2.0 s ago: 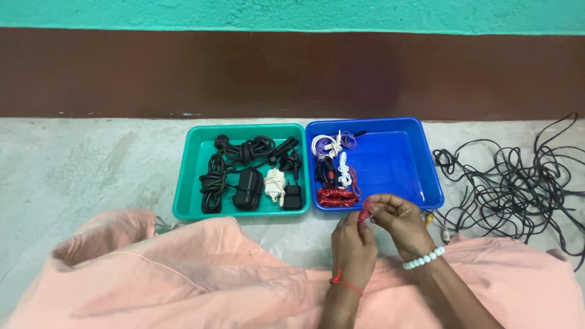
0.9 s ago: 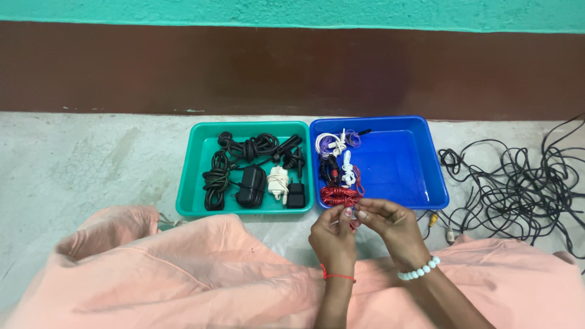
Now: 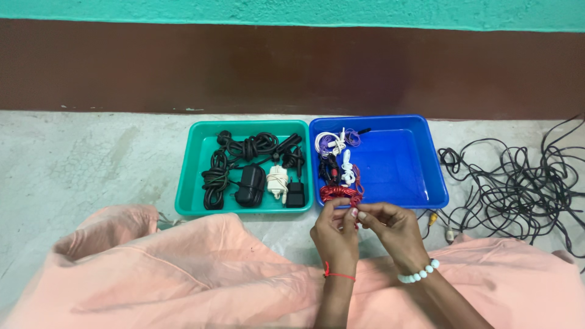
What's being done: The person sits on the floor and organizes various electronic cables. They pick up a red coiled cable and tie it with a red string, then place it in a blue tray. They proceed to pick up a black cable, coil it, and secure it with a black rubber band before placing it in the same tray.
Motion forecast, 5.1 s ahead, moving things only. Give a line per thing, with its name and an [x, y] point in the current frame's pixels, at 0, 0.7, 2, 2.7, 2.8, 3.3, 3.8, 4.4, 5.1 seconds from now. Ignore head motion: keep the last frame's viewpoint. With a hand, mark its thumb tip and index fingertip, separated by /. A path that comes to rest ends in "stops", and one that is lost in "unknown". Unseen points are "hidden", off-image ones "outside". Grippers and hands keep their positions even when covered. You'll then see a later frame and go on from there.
thin red coiled cable: [356, 217] [366, 217] [363, 205] [359, 207] [360, 209] [358, 212] [356, 211] [362, 216] [363, 212]
left hand: [354, 208]/[350, 202] [360, 217]/[361, 199] [362, 215]/[358, 202] [362, 216]/[356, 202] [364, 219]/[357, 204] [358, 215]/[353, 207] [355, 213]/[349, 205] [357, 215]/[360, 207] [360, 218]/[359, 210]
right hand: [362, 216]/[359, 208] [370, 217]/[363, 209] [377, 201]/[365, 192] [368, 212]/[366, 199] [368, 213]/[366, 200] [365, 215]/[367, 206] [367, 217]/[363, 208] [365, 218]/[362, 198] [369, 215]/[362, 202]

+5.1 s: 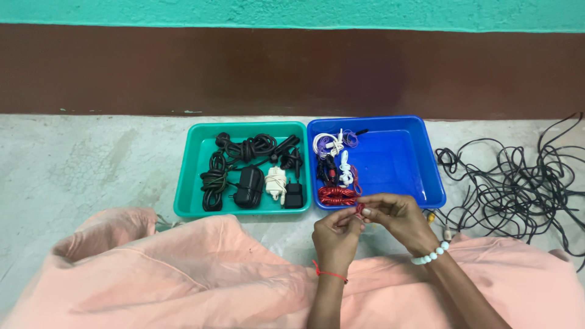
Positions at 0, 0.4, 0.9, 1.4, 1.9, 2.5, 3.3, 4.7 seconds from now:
thin red coiled cable: [360, 210] [359, 209] [359, 212] [348, 218] [355, 213] [357, 210] [349, 216] [353, 217]
left hand: [357, 216]/[356, 208] [357, 212]/[354, 210] [358, 216]/[355, 212] [355, 218]/[356, 213] [361, 219]/[356, 202] [352, 212]/[355, 203] [346, 211]/[344, 204] [348, 210]/[344, 206]
right hand: [366, 212]/[360, 200] [364, 212]/[361, 201] [364, 215]/[361, 206] [370, 212]/[365, 213] [375, 205]/[370, 202] [368, 209]/[364, 199] [358, 213]/[357, 199] [362, 213]/[362, 210]

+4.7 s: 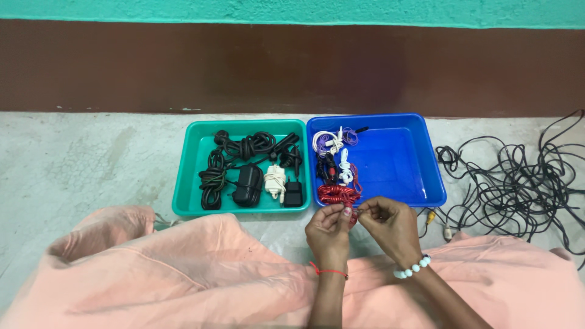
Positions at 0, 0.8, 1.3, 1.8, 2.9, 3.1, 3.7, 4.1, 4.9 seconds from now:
thin red coiled cable: [353, 217] [352, 206] [351, 206] [352, 206] [350, 206] [351, 206] [350, 204] [356, 209] [359, 216]

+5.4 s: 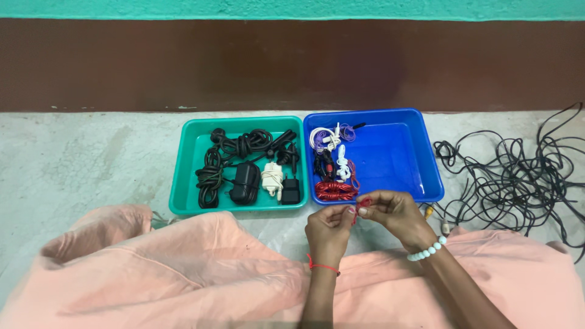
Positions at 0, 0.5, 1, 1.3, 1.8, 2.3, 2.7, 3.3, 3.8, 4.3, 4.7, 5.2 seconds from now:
thin red coiled cable: [359, 208] [357, 210] [358, 212] [360, 207] [359, 207] [361, 208] [350, 210] [360, 202] [369, 175] stops
black cable with white plug: [445, 224] [445, 224] [445, 224] [445, 224] [445, 224] [445, 224] [445, 224] [445, 224] [445, 224] [445, 224] [445, 224] [450, 207]
left hand: [351, 208]/[351, 209] [352, 210]/[350, 210] [350, 213]/[351, 216] [345, 202]/[341, 194] [353, 210]/[350, 204] [354, 211]/[357, 210] [348, 210]/[346, 207] [353, 212]/[337, 197] [358, 216]/[349, 209] [356, 215]/[348, 208] [354, 215]/[345, 208] [374, 219]/[368, 210]
right hand: [362, 212]/[358, 202] [359, 218]/[355, 203] [360, 218]/[356, 207] [364, 209]/[360, 202] [362, 207]/[357, 197] [370, 204]/[361, 199] [365, 212]/[359, 203] [366, 216]/[359, 205] [370, 188]/[375, 177] [369, 180]/[369, 174] [448, 210]/[463, 215] [444, 196]/[444, 197]

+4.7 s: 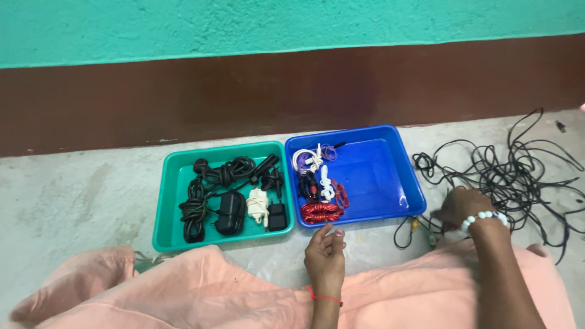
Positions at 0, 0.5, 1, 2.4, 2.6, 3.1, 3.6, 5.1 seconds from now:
black cable with white plug: [432, 237] [431, 216] [427, 210] [357, 250] [343, 276] [331, 266] [356, 268] [372, 260]
left hand: [341, 231]/[332, 225] [360, 235]/[353, 226] [298, 240]/[301, 235] [211, 251]/[230, 247] [217, 240]/[234, 235] [319, 238]/[313, 235] [333, 229]/[337, 236] [344, 236]/[348, 234]
right hand: [431, 217]/[446, 221] [426, 204]/[426, 205] [431, 185]/[429, 191] outside [568, 172]/[551, 192] [331, 324]/[349, 306] [354, 232]/[347, 227] [367, 215]/[352, 207]

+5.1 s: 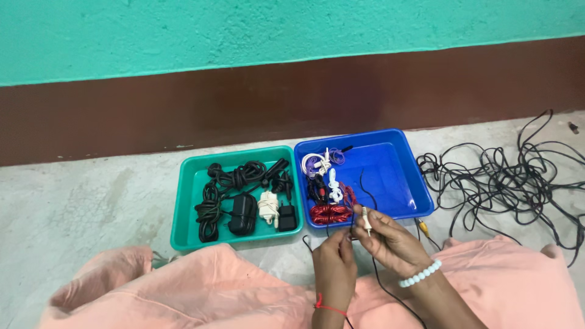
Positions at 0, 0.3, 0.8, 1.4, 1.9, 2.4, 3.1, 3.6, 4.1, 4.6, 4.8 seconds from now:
black cable with white plug: [373, 258] [370, 242] [361, 254] [360, 251] [369, 229] [362, 242] [365, 234] [372, 226] [364, 242] [369, 244] [363, 231]
left hand: [347, 236]/[352, 234] [353, 245]/[354, 246] [342, 233]/[337, 236] [336, 224]/[337, 222] [363, 253]/[361, 252] [341, 236]/[340, 231] [340, 228]/[346, 227] [375, 259]/[371, 264] [343, 238]/[345, 236] [335, 230]/[340, 219] [354, 243]/[357, 243]
right hand: [370, 216]/[355, 208] [373, 203]/[360, 196] [358, 245]/[349, 253] [371, 237]/[343, 235] [374, 210]/[360, 202] [363, 236]/[352, 244] [378, 224]/[350, 218] [371, 212]/[360, 209] [368, 240]/[371, 257] [385, 236]/[354, 233] [376, 222]/[354, 210]

